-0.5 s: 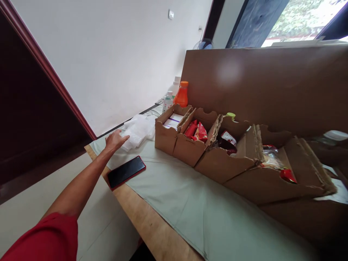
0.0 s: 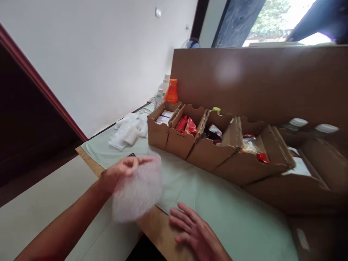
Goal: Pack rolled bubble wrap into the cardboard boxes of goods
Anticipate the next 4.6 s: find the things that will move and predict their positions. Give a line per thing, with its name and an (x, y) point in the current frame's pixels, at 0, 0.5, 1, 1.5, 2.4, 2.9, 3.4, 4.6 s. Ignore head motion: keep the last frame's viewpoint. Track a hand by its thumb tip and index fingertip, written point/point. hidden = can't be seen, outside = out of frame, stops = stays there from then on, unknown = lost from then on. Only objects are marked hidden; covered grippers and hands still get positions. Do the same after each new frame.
bubble wrap strip: (137, 188) outside (224, 230) (221, 229) (231, 255) outside (231, 246) (227, 241)
left hand: (140, 164)/(131, 173) (150, 248)/(137, 246) (190, 189)/(194, 181) (202, 226)/(208, 206) (200, 196)/(202, 193) outside (212, 250)/(222, 239) (214, 240)/(221, 235)
right hand: (196, 217)/(174, 203) outside/(182, 233) outside (221, 233)/(225, 213) outside outside outside outside/(240, 259)

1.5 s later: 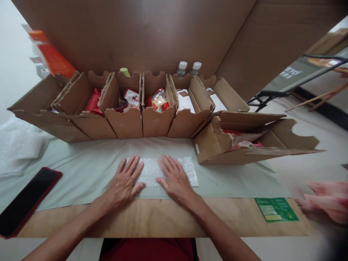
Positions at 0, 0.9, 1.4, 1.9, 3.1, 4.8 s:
cardboard box with red snack packets: (247, 141) (247, 141) (247, 141) (247, 141) (247, 141) (257, 147)
bubble wrap strip: (160, 172) (164, 186) (164, 190) (163, 180) (158, 180) outside
left hand: (144, 181)/(145, 164) (133, 162)/(135, 158) (154, 223)/(166, 205) (150, 194)/(155, 181) (149, 187)/(153, 180) (239, 164)/(250, 167)
right hand: (157, 176)/(157, 161) (190, 200)/(198, 182) (177, 222)/(170, 214) (176, 210)/(167, 200) (169, 195)/(164, 187) outside

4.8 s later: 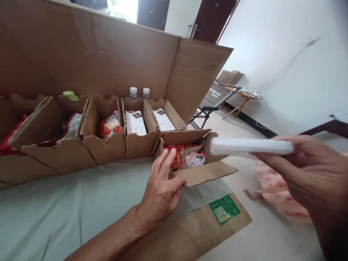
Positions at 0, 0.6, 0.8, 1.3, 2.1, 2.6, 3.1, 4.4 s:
cardboard box with red snack packets: (190, 158) (192, 157) (193, 156) (193, 158) (122, 172) (104, 212) (205, 191) (184, 125)
bubble wrap strip: (251, 146) (176, 163) (178, 161) (180, 166) (180, 166) (180, 166) (180, 166) hidden
left hand: (178, 177)/(186, 178) (177, 178)/(185, 179) (177, 178)/(185, 178) (170, 181)/(163, 158) (90, 227)/(84, 201) outside/(80, 244) outside/(187, 224) (159, 228)/(170, 215)
right hand: (252, 147)/(255, 141) (179, 160)/(176, 160) (179, 160)/(176, 161) (232, 142)/(227, 139) (167, 201)/(163, 174) (156, 211)/(156, 186) (250, 196)/(224, 176) (200, 143)/(200, 141)

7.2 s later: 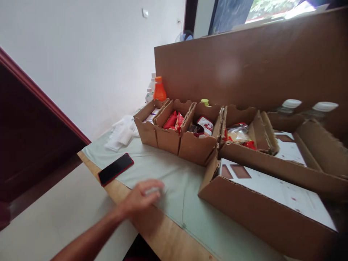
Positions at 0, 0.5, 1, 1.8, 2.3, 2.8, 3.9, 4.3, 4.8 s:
long bubble wrap strip: (119, 136) (116, 135) (176, 210) outside (208, 248) (185, 232) (182, 223) (180, 218) (179, 208)
left hand: (155, 192)/(161, 187) (118, 128)/(115, 128) outside (162, 199)/(164, 188) (167, 175)/(168, 174) (188, 172)/(191, 164) (136, 241)/(163, 241) (151, 251)/(164, 250) (159, 227)/(164, 207)

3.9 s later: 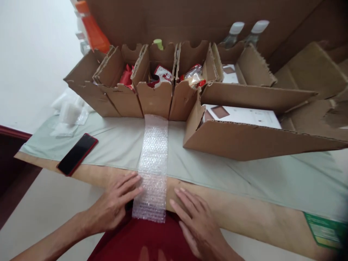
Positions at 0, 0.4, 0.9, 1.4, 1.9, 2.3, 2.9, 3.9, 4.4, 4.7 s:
long bubble wrap strip: (153, 169) (150, 165) (150, 159) (149, 163) (151, 164) (152, 162) (154, 159) (159, 185) (167, 192) outside
left hand: (121, 199)/(143, 188) (135, 199)/(145, 193) (138, 180)/(138, 164) (139, 183)/(144, 174) (141, 183)/(147, 176) (142, 181)/(149, 172) (139, 165)/(140, 156) (162, 198)/(167, 184) (167, 205)/(168, 204) (168, 187)/(173, 180)
right hand: (187, 216)/(169, 201) (168, 197)/(160, 197) (162, 194)/(154, 188) (166, 189)/(159, 182) (161, 185)/(153, 180) (162, 182)/(155, 176) (163, 172)/(157, 166) (167, 180)/(165, 176) (172, 200)/(169, 192) outside

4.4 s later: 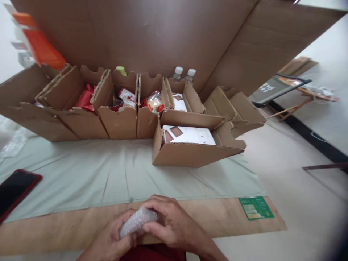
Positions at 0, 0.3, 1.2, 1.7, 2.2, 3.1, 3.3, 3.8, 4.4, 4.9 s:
cardboard box with white carton: (193, 140) (193, 140) (193, 140) (193, 140) (196, 144) (145, 146) (178, 150) (195, 182) (230, 179) (228, 161)
long bubble wrap strip: (138, 221) (240, 153) (218, 138) stops
left hand: (140, 237)/(141, 234) (139, 214)/(145, 202) unknown
right hand: (144, 229)/(140, 220) (246, 148)/(246, 139) (222, 136)/(215, 139) (245, 133)/(241, 133) (214, 159)/(214, 150) (176, 174)/(184, 153) (195, 170)/(202, 157) (235, 224)/(231, 204) (233, 224)/(230, 217) (223, 195)/(225, 192)

